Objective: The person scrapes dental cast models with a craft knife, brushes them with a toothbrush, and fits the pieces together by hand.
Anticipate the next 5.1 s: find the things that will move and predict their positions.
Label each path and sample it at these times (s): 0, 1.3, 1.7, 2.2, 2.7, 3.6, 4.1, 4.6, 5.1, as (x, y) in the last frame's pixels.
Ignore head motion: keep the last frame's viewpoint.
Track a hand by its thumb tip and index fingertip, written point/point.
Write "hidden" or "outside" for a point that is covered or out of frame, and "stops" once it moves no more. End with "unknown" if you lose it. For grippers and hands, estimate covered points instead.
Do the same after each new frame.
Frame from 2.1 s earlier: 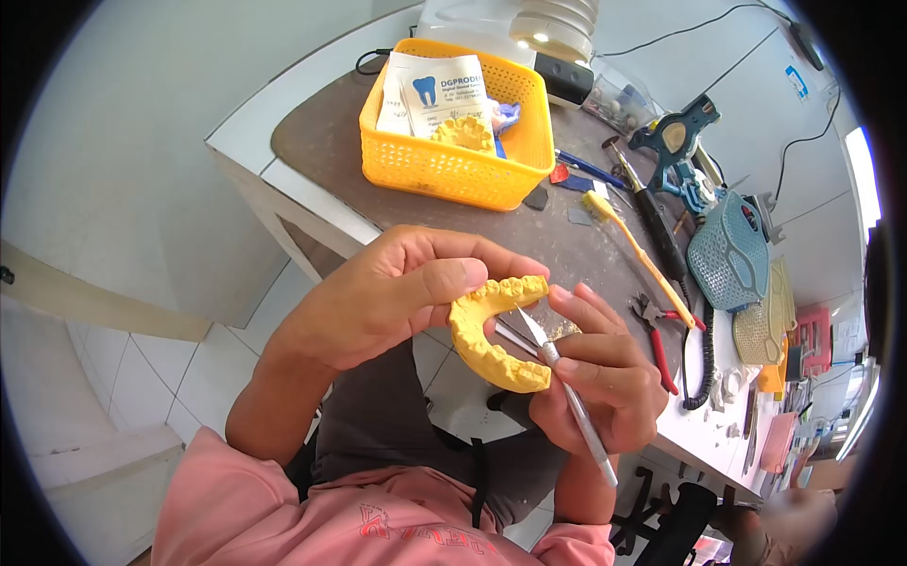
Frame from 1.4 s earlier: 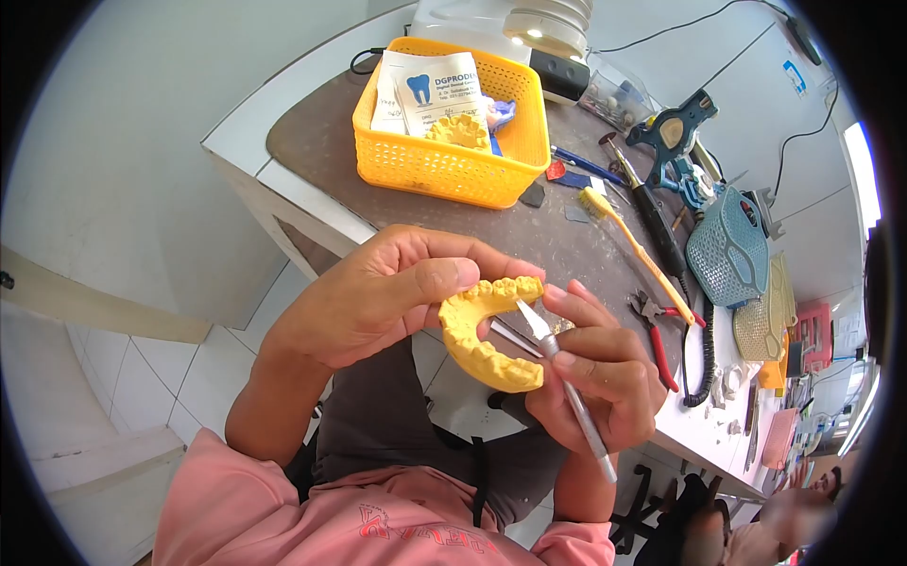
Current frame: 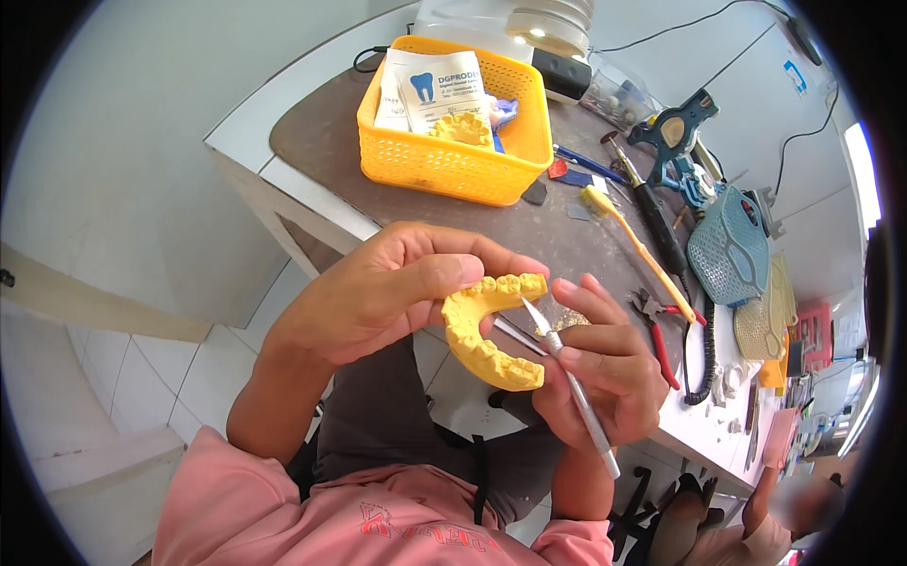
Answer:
yellow horseshoe-shaped dental cast: (465, 328) (512, 259) (495, 257) (484, 252) stops
silver craft knife: (572, 383) (620, 386) (596, 402) (556, 374) (557, 373) (565, 373) (554, 373) (549, 369) (568, 382)
left hand: (480, 263)/(527, 269) (494, 250)/(537, 205) (506, 297)/(529, 201) (499, 302)/(512, 200) (504, 299)/(514, 202) (499, 310)/(498, 203) (497, 310)/(503, 204) (491, 300)/(506, 207) (493, 303)/(499, 202)
right hand: (528, 348)/(563, 353) (609, 363)/(621, 365) (570, 371)/(598, 358) (528, 348)/(550, 340) (533, 347)/(551, 337) (534, 343)/(557, 338) (528, 348)/(544, 341) (523, 341)/(537, 343) (536, 348)/(559, 340)

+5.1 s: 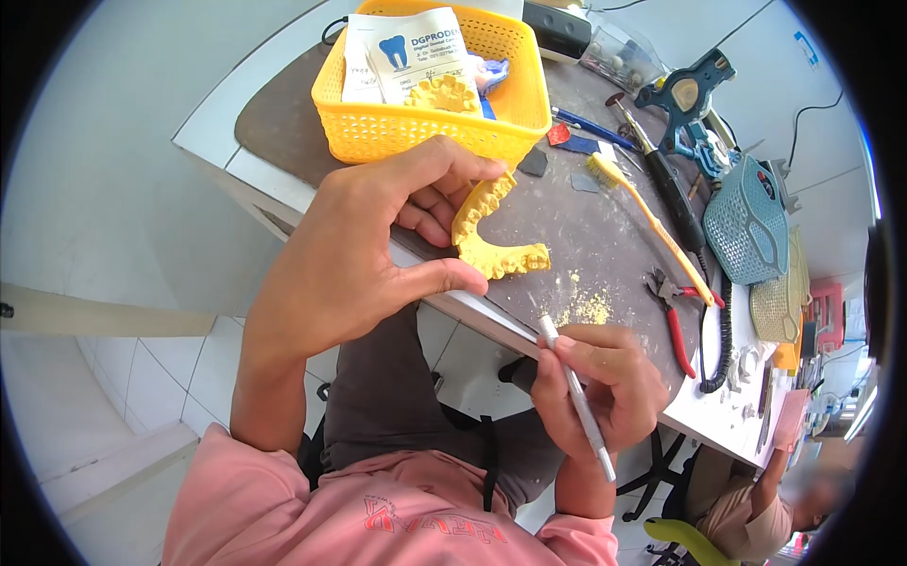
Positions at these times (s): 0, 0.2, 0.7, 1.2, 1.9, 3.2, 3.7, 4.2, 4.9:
yellow horseshoe-shaped dental cast: (469, 241) (467, 245) (470, 247) (470, 246) (473, 248) (547, 236) stops
silver craft knife: (574, 386) (559, 385) (556, 383) (557, 382) (543, 380) (588, 383) (577, 382) (578, 379) (566, 381)
left hand: (486, 297)/(488, 176) (497, 307)/(496, 174) (499, 309)/(494, 175) (501, 308)/(492, 176) (499, 300)/(485, 177) (489, 271)/(495, 246) (486, 271)/(490, 247) (487, 274)/(496, 243) (487, 275)/(489, 251)
right hand: (537, 345)/(563, 340) (531, 345)/(549, 343) (523, 349)/(544, 342) (524, 348)/(545, 340) (521, 347)/(534, 343) (552, 341)/(580, 338) (544, 339)/(570, 336) stops

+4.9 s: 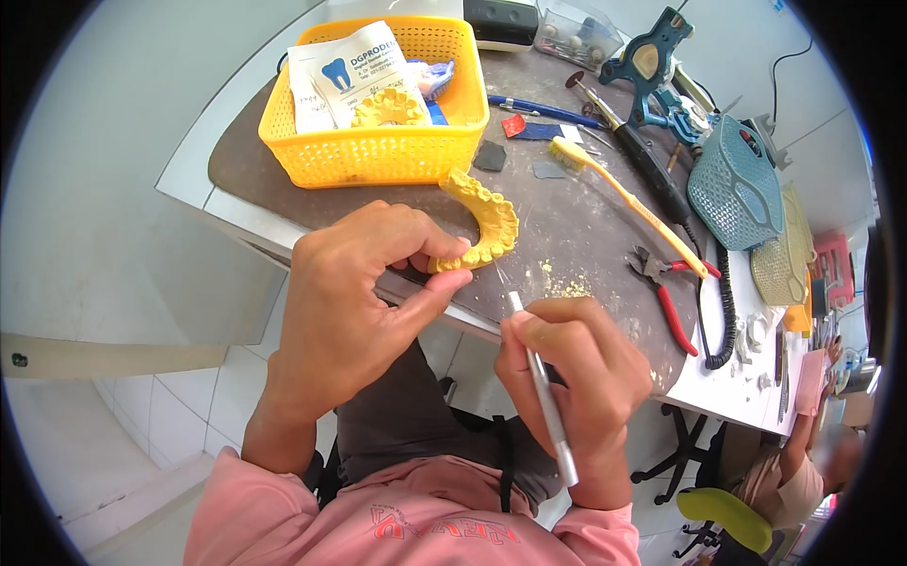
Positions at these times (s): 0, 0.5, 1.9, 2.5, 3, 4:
yellow horseshoe-shaped dental cast: (497, 229) (505, 230) (490, 228) (491, 228) (491, 229) (482, 241)
silver craft knife: (539, 375) (638, 383) (523, 376) (507, 374) (514, 386) (628, 131)
left hand: (450, 277)/(446, 253) (457, 280)/(433, 261) (429, 292)/(449, 198) (425, 286)/(461, 199) (422, 288)/(455, 199) (484, 315)/(453, 210)
right hand: (512, 328)/(530, 327) (618, 347)/(639, 350) (493, 345)/(517, 340) (487, 342)/(507, 342) (492, 360)/(515, 351) (649, 170)/(643, 137)

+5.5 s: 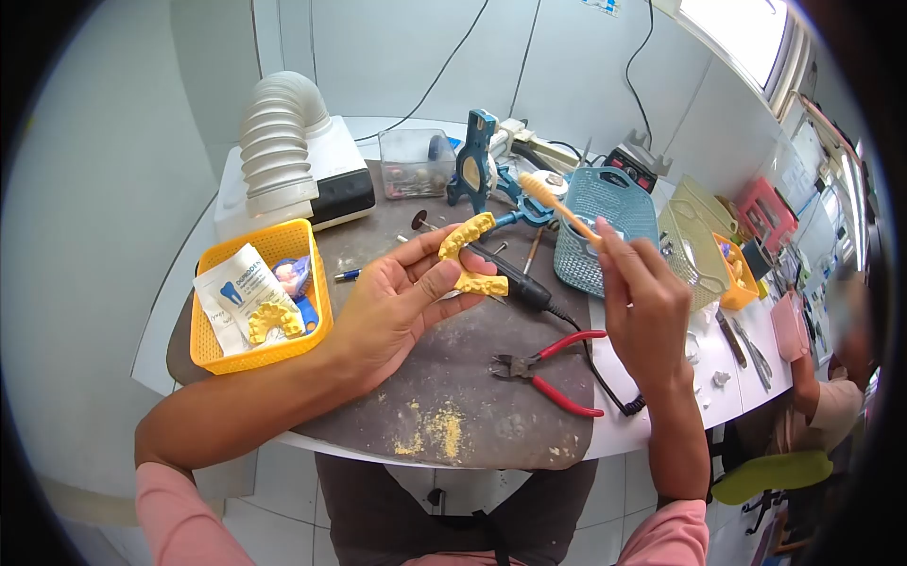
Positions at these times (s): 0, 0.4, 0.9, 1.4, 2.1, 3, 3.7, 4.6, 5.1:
yellow horseshoe-shaped dental cast: (458, 255) (461, 254) (461, 253) (466, 281) (429, 236) (440, 244) (452, 243) (466, 322) (468, 347)
yellow toothbrush: (577, 225) (541, 250) (540, 243) (516, 282) (521, 287) (522, 279) (518, 278) (579, 221) (512, 269)
left hand: (460, 263)/(473, 235) (474, 291)/(466, 232) (470, 279)/(467, 228) (447, 249)/(477, 253) (414, 228)/(432, 228) (424, 234)/(442, 235) (427, 234)/(457, 239) (458, 314)/(465, 285) (257, 306)/(250, 301)
right hand: (596, 268)/(591, 222) (576, 292)/(561, 250) (587, 275)/(575, 237) (562, 301)/(544, 277) (570, 307)/(550, 278) (569, 311)/(552, 269) (568, 296)/(552, 252) (607, 266)/(599, 231) (557, 311)/(548, 290)

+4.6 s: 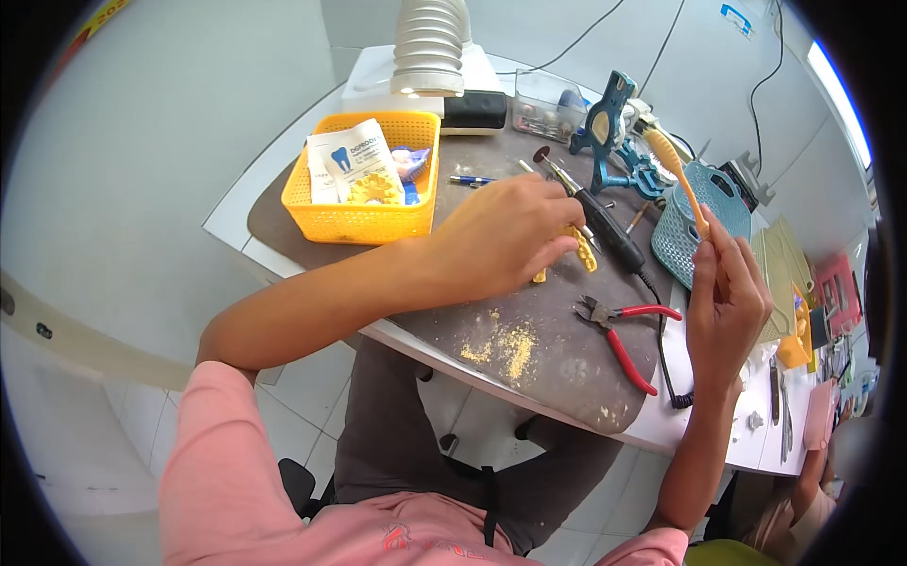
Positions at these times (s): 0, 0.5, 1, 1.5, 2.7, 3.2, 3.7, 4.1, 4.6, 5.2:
silver craft knife: (554, 195) (554, 195) (554, 195) hidden (621, 443) (676, 287) (626, 292) (619, 302) (607, 315) (600, 315)
yellow toothbrush: (690, 197) (622, 218) (598, 250) (611, 276) stops
small yellow dental cast: (373, 190) (379, 188) (384, 126) (559, 237) (569, 198) (573, 210) (577, 223) (569, 235) (566, 241) (557, 244)
left hand: (565, 238)/(579, 214) (370, 174)/(364, 168) (372, 142)/(363, 130) (548, 248)/(574, 221) (564, 200)/(583, 161) (570, 227)/(573, 166) (574, 227)/(585, 191) (574, 233)/(592, 213) (580, 257)/(593, 217) (574, 261)/(589, 224)
right hand: (708, 242)/(708, 207) (656, 266)/(654, 243) (630, 273)/(627, 261) (583, 202)/(594, 203) (607, 435)/(618, 432) (671, 317)/(678, 253) (599, 271)/(612, 244) (589, 280)/(602, 259) (581, 297)/(595, 278) (580, 297)/(591, 282)

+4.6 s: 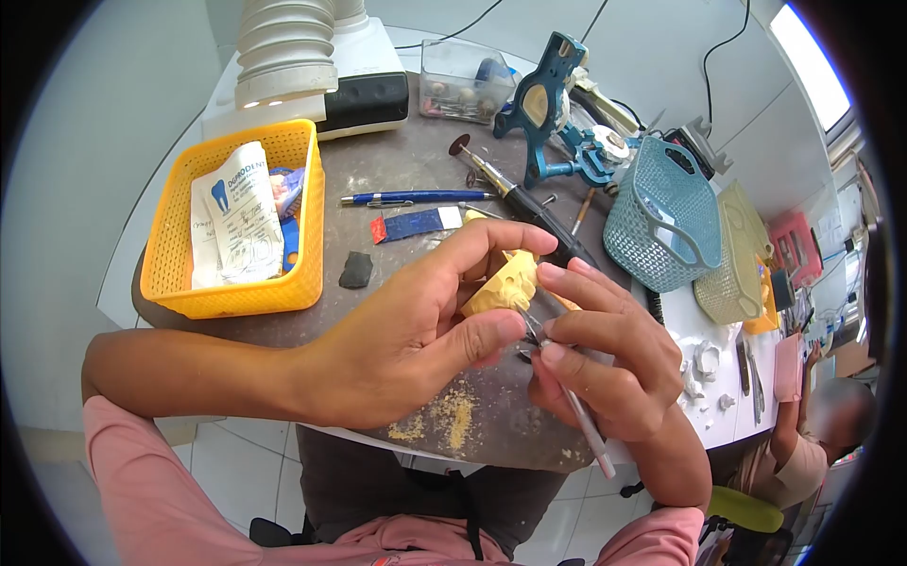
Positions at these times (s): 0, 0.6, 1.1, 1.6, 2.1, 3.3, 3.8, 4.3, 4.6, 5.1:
silver craft knife: (567, 389) (558, 391) (574, 396) (563, 392) (561, 393) (563, 399) (568, 397) (585, 399) (600, 393) (595, 393)
left hand: (528, 328)/(540, 247) (519, 337)/(536, 261) (518, 335)/(540, 255) (522, 334)/(537, 247) (517, 336)/(537, 255) (515, 335)/(537, 256) (536, 340)/(549, 238) (533, 341)/(553, 245) (536, 332)/(556, 223) (530, 339)/(555, 228)
right hand: (531, 362)/(549, 348) (529, 362)/(544, 352) (528, 355)/(550, 344) (527, 363)/(550, 354) (526, 359)/(545, 351) (525, 365)/(547, 354) (533, 357)/(548, 352) (539, 354)/(567, 350) (540, 357)/(583, 347) (535, 359)/(574, 351)

